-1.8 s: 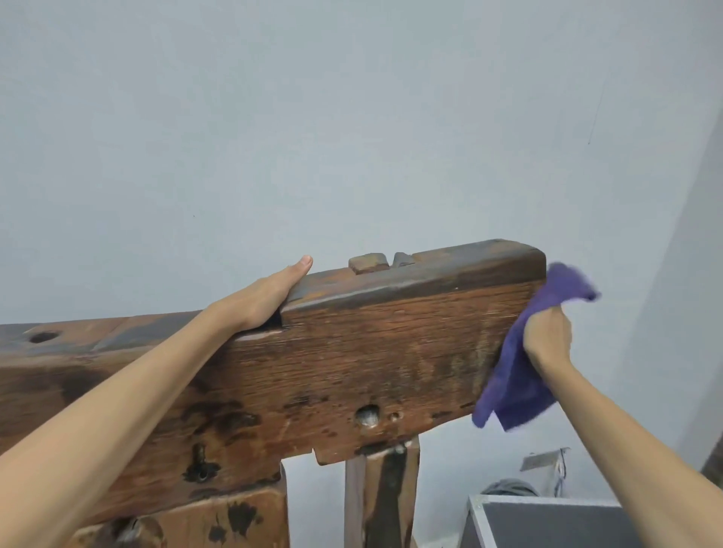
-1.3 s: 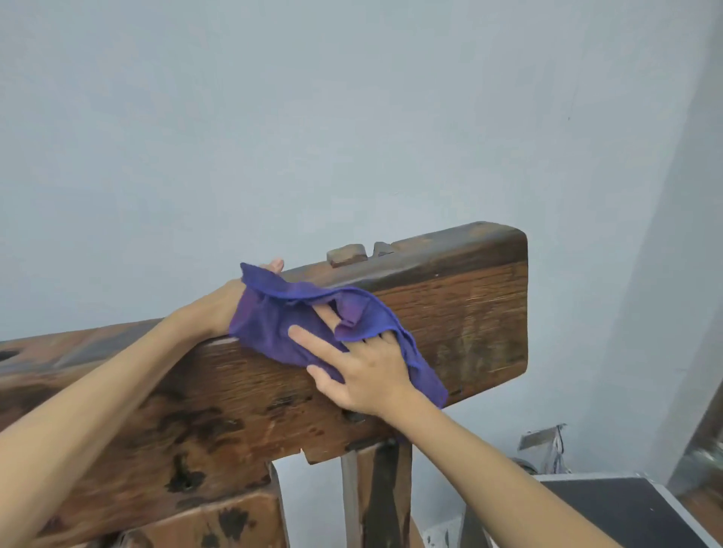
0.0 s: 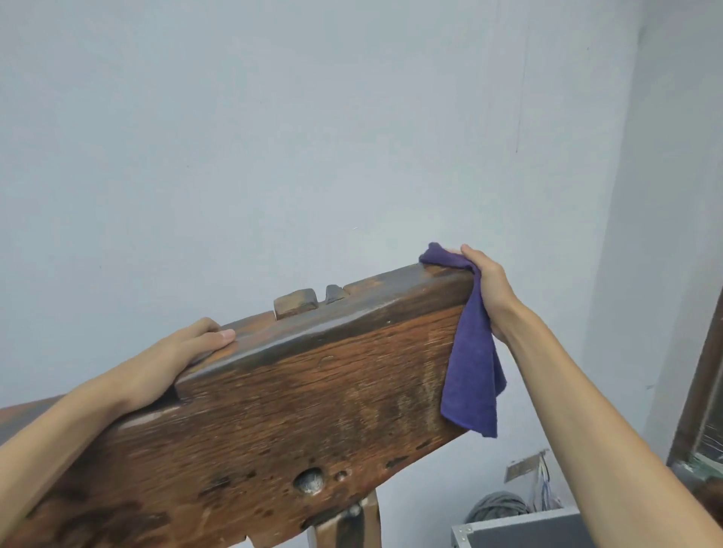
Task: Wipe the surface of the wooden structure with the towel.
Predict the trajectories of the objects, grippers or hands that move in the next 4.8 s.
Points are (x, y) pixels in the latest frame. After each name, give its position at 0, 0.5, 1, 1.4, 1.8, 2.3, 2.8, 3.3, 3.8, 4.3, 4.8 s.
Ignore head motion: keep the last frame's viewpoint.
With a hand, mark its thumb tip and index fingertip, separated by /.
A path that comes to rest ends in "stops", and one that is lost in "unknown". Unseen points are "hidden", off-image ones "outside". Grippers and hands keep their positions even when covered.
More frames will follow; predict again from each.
purple towel: (472, 350) (507, 394) (477, 343) (452, 301) (427, 258) (244, 324) (224, 318) outside outside outside outside
left hand: (219, 332)/(220, 341) (224, 327)/(227, 353) (228, 325)/(221, 356) (224, 324)/(224, 354) (225, 325)/(224, 357) (127, 325)/(160, 341) outside outside unknown
right hand: (464, 244)/(435, 259) (447, 275)/(442, 293) (358, 279)/(387, 303) (347, 279)/(382, 303) (335, 272)/(354, 293) (193, 298)/(222, 327) (117, 378)/(116, 410) outside outside outside unknown

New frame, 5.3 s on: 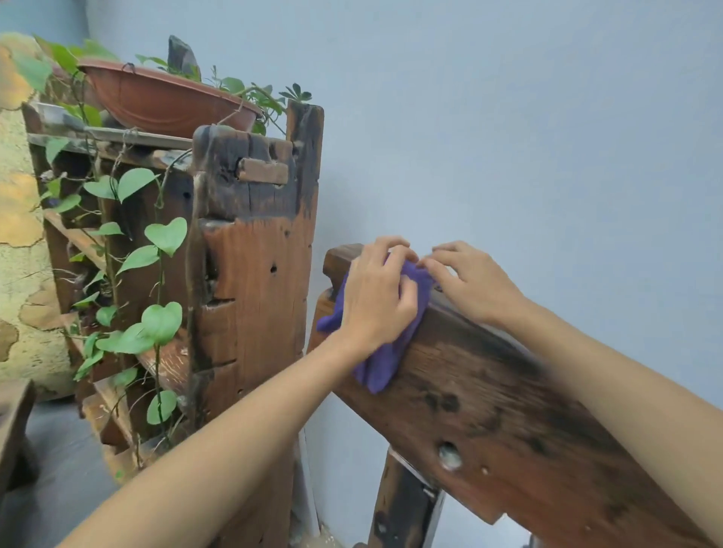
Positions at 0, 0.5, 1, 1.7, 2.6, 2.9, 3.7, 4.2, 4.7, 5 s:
purple towel: (386, 348) (379, 348) (365, 433) (309, 353) (434, 502) (491, 528) (499, 546) outside outside outside
left hand: (406, 276)/(413, 263) (378, 300)/(372, 269) (325, 384)/(351, 378) (299, 341)/(303, 343) (454, 487)/(435, 482) (452, 491)/(471, 499) (475, 517)/(499, 504) outside/(558, 535) outside outside
right hand: (432, 266)/(417, 271) (465, 301)/(446, 287) (464, 301)/(442, 287) (463, 301)/(444, 288) (542, 352)/(521, 337) (538, 354)/(523, 333) (539, 354)/(523, 334) outside outside outside

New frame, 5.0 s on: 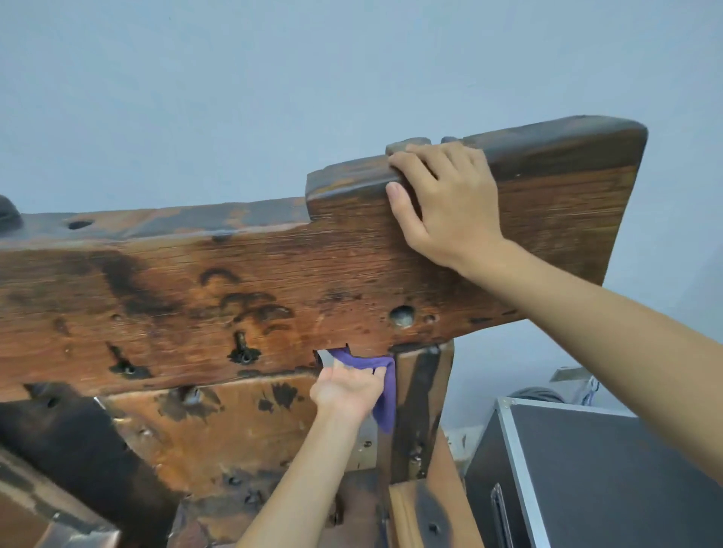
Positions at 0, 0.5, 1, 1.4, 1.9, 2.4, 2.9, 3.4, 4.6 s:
purple towel: (375, 375) (369, 369) (491, 362) (556, 319) (545, 341) (475, 314) (360, 262) (325, 291) outside
left hand: (344, 329)/(377, 363) (340, 369)/(364, 355) (449, 364)/(473, 346) (504, 304)/(530, 289) (498, 320)/(518, 302) (402, 282)/(450, 284) (382, 186)/(417, 156) (281, 266)/(287, 264) outside
right hand: (397, 178)/(400, 161) (396, 183)/(404, 161) (515, 134)/(489, 141) (535, 141)/(499, 135) (533, 142)/(498, 133) (531, 142)/(499, 141) (389, 178)/(371, 162) (397, 214)/(378, 205) outside

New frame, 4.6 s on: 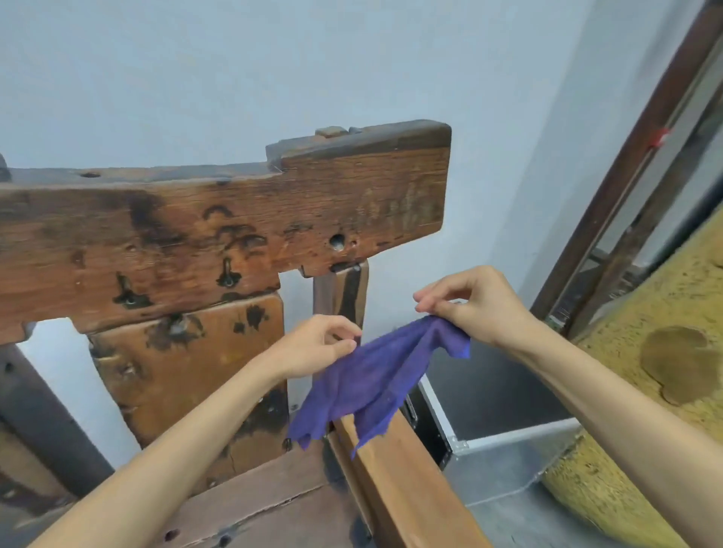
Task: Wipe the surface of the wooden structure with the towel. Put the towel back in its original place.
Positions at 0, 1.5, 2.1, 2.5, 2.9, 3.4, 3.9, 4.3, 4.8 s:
purple towel: (373, 373) outside outside outside outside outside outside outside outside
left hand: (356, 343)/(364, 340) outside outside outside outside outside outside outside outside
right hand: (436, 308)/(423, 313) outside outside outside outside outside outside outside outside

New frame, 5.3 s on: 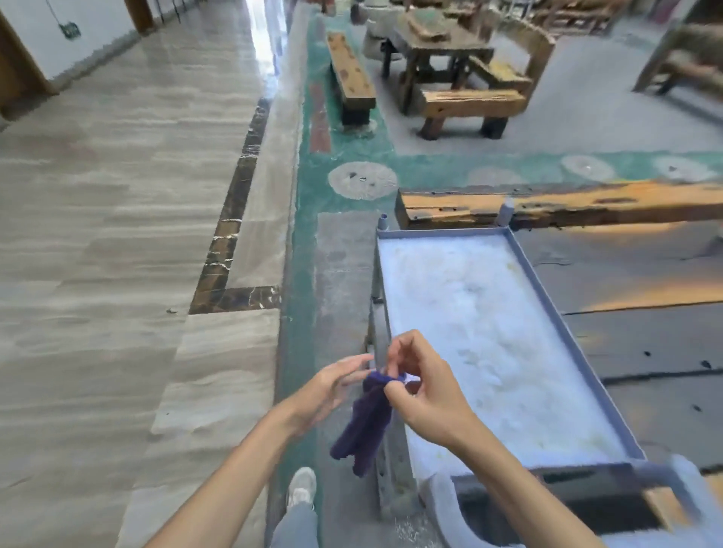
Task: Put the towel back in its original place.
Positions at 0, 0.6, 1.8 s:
purple towel: (368, 420) (478, 334) outside
left hand: (372, 365)/(382, 359) (513, 299)/(501, 288) outside
right hand: (396, 377)/(396, 361) (567, 368)/(605, 349) outside

